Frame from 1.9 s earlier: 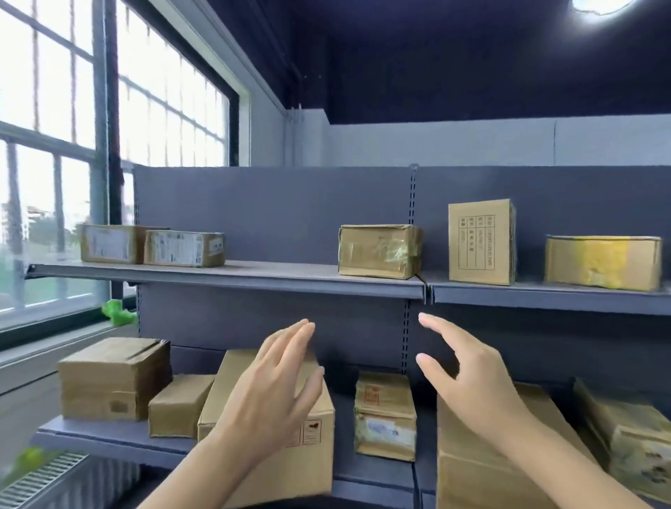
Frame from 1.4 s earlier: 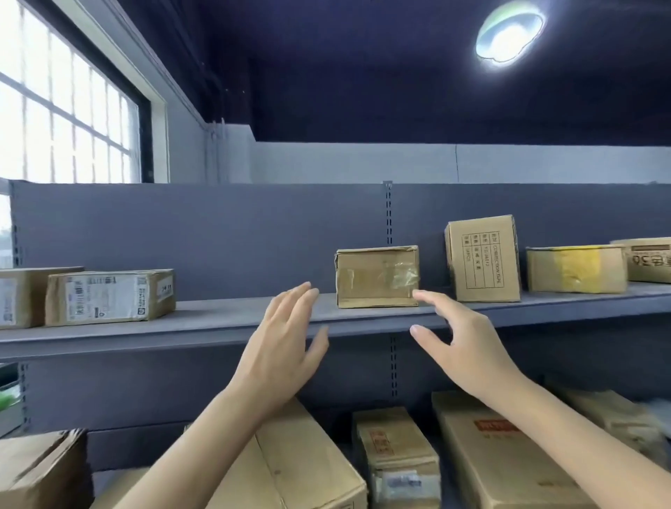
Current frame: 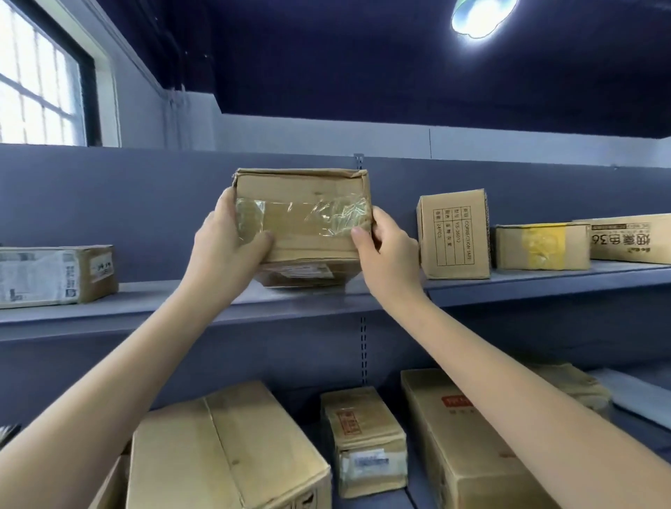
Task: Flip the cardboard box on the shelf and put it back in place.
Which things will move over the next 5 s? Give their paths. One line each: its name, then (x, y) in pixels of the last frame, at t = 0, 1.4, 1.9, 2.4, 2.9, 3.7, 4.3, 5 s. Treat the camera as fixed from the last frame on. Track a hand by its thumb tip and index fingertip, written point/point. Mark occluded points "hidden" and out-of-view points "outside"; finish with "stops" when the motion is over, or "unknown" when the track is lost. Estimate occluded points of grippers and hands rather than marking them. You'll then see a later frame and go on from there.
brown cardboard box with clear tape and shipping label: (304, 224) (239, 276) (230, 223) (201, 241) (192, 248) (197, 247) (187, 246) (187, 246)
left hand: (268, 231)/(252, 181) (155, 214)/(168, 176) (129, 269)/(82, 238) (104, 208)/(66, 159) (129, 263)/(58, 208) (165, 271)/(130, 216) (213, 273)/(191, 236) (283, 351)/(263, 316)
right hand: (357, 223)/(354, 216) (261, 223)/(314, 184) (305, 212)/(342, 223) (272, 240)/(273, 224) (252, 240)/(258, 229) (242, 243)/(254, 237) (304, 257)/(317, 239) (373, 335)/(384, 279)

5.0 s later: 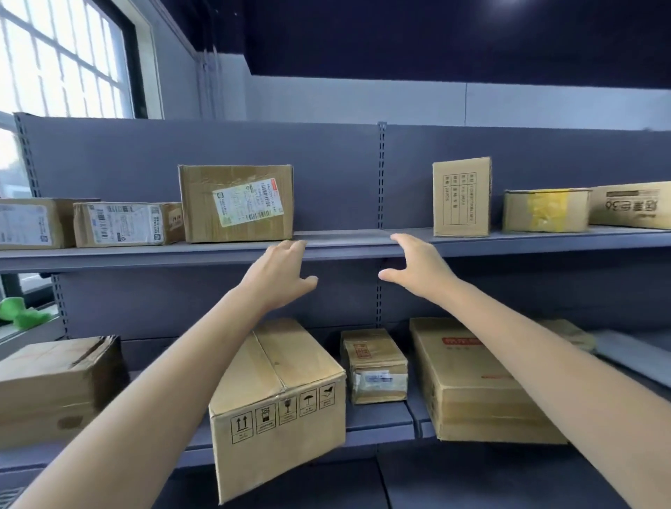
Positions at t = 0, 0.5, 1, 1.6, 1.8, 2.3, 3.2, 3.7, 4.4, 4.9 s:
cardboard box with printed table, handwriting and diagonal label: (462, 197) (462, 197) (462, 197) (462, 197) (462, 197) (456, 199) (440, 199) (423, 201) (427, 198) (465, 209)
left hand: (314, 276)/(300, 253) (395, 270)/(373, 246) (458, 266)/(431, 247) (441, 244)/(420, 222) (450, 241)/(429, 215) (487, 212)/(458, 188) (474, 204)/(426, 174) (435, 205)/(418, 182) (392, 202)/(391, 200) (421, 196)/(428, 181)
right hand: (379, 270)/(392, 230) (472, 263)/(482, 224) (525, 262)/(529, 231) (509, 240)/(514, 213) (516, 231)/(522, 209) (524, 224)/(526, 206) (515, 226)/(516, 216) (495, 200)/(489, 209) (523, 175)/(517, 171) (565, 208)/(552, 200)

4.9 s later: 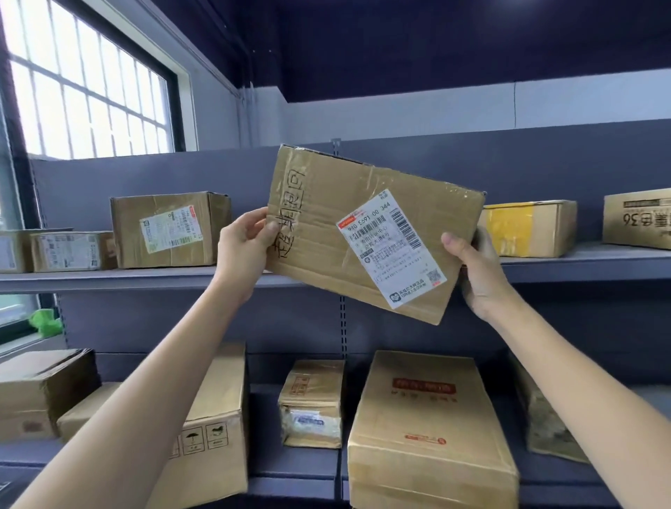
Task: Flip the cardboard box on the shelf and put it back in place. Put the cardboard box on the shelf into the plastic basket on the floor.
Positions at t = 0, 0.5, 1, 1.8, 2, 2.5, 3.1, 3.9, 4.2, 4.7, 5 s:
cardboard box with printed table, handwriting and diagonal label: (372, 233) (377, 267) (247, 358) outside outside outside outside outside outside outside outside
left hand: (274, 223)/(278, 205) (286, 253)/(250, 241) (209, 431)/(225, 369) outside outside outside outside outside outside outside outside
right hand: (434, 234)/(447, 222) (448, 286)/(439, 283) (308, 475)/(346, 411) outside outside outside outside outside outside outside outside

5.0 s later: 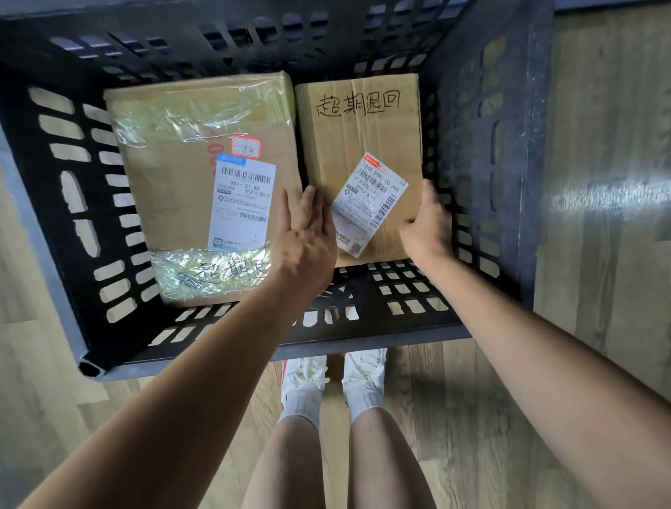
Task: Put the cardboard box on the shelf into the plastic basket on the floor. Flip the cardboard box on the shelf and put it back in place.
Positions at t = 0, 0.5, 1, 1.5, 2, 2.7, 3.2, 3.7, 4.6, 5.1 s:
cardboard box with printed table, handwriting and diagonal label: (363, 168) (377, 175) (377, 175) (377, 175) (377, 175) hidden hidden hidden hidden hidden
left hand: (329, 233)/(325, 191) (330, 246)/(325, 207) (233, 248)/(206, 153) unknown
right hand: (412, 222)/(432, 176) (389, 227)/(427, 178) (439, 232)/(504, 134) unknown

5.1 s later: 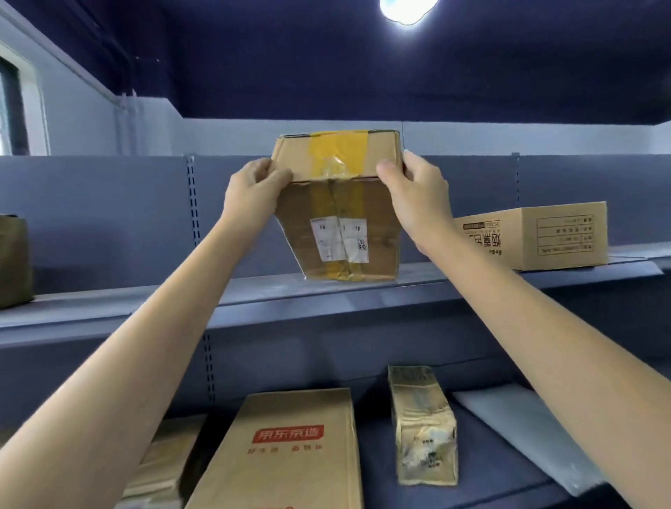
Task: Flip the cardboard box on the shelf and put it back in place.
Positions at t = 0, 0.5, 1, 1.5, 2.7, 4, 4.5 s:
cardboard box with yellow tape: (339, 204) (273, 224) (247, 218) (229, 202) (101, 255) (150, 252) (145, 250)
left hand: (291, 169)/(294, 174) (201, 160)/(200, 137) (190, 200)/(185, 176) (168, 225)/(165, 215) outside (54, 279)/(35, 258) (29, 267)/(17, 238)
right hand: (383, 157)/(373, 164) (325, 143)/(329, 129) (282, 176)/(306, 161) (266, 246)/(267, 221) (71, 226)/(79, 178) (175, 259)/(190, 246) (163, 268)/(203, 239)

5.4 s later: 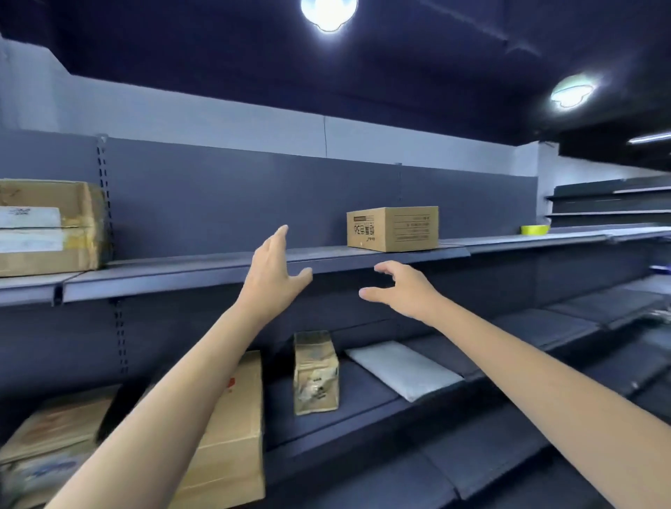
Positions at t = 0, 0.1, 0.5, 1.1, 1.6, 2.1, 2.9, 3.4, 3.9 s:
cardboard box printed with black characters and 36: (392, 228) (392, 228) (392, 228) (392, 228) (375, 235) (352, 189) (255, 256) (235, 285) (262, 383)
left hand: (307, 265)/(283, 221) (341, 267)/(319, 224) (369, 253)/(347, 217) (381, 254)/(363, 230) (395, 241)/(389, 228) (384, 197)/(373, 178) (231, 220)/(214, 187) (200, 259)/(179, 205) (294, 342)/(304, 284)
right hand: (358, 288)/(372, 263) (393, 282)/(406, 261) (421, 259)/(436, 242) (426, 256)/(436, 240) (422, 238)/(426, 229) (412, 204)/(415, 191) (302, 206)/(302, 192) (293, 232)/(289, 218) (402, 347)/(341, 330)

